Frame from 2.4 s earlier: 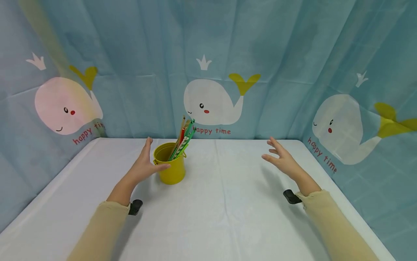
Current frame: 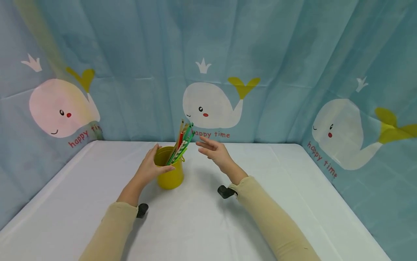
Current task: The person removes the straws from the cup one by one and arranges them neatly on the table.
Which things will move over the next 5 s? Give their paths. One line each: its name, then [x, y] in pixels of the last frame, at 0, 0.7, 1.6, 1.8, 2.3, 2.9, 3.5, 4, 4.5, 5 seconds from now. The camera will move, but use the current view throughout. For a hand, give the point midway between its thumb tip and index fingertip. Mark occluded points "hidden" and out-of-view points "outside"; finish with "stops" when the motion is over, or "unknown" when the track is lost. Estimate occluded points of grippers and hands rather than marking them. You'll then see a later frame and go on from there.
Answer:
green wrapped straw: hidden hidden [182, 148] [184, 144] [186, 143] [184, 145] [181, 152] [187, 141] [184, 147] [190, 139]
right hand: [194, 143] [182, 141] [181, 143] [184, 140] [186, 135] [181, 137] [178, 149] [186, 134] [183, 142] [190, 132]

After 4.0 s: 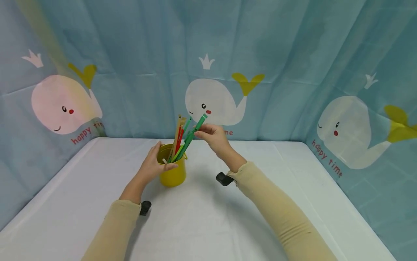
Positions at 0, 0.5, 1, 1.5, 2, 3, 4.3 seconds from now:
green wrapped straw: [190, 138] [186, 145] [192, 137] [208, 119] [218, 121] [212, 152] [213, 165]
right hand: [189, 132] [185, 140] [193, 129] [212, 107] [222, 106] [206, 140] [207, 154]

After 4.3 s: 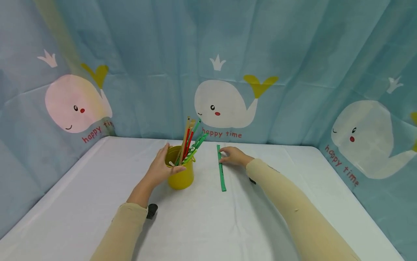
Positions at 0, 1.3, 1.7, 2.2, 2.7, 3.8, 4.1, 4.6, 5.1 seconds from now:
green wrapped straw: hidden hidden hidden hidden [193, 149] [193, 149] [193, 149] [198, 145] [206, 138]
right hand: [215, 157] [214, 161] [214, 160] [216, 159] [212, 151] [192, 147] [190, 148] [194, 142] [208, 129]

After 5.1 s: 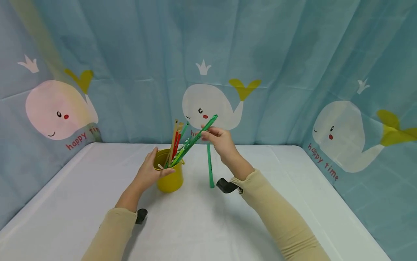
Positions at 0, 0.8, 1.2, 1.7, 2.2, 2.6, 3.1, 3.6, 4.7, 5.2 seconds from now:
green wrapped straw: [194, 140] [219, 136] [221, 140] [223, 152] [223, 160] [223, 161] [223, 168] stops
right hand: [195, 131] [221, 120] [219, 127] [218, 140] [216, 148] [217, 151] [216, 157] [217, 164] stops

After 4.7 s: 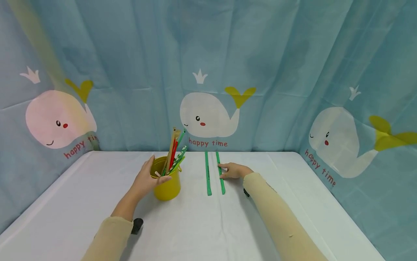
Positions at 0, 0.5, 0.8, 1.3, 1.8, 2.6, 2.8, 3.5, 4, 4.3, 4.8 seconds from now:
green wrapped straw: hidden hidden hidden [176, 161] [176, 161] [179, 159] [183, 154] [209, 132] [228, 140] [234, 144] [236, 154]
right hand: [215, 172] [215, 171] [214, 168] [198, 156] [181, 153] [178, 153] [183, 147] [217, 120] [233, 117] [238, 126] [234, 135]

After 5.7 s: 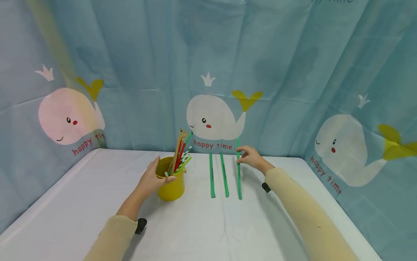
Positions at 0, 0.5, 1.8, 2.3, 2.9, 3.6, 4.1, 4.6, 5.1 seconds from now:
green wrapped straw: [239, 169] [237, 174] hidden [236, 176] [236, 180] stops

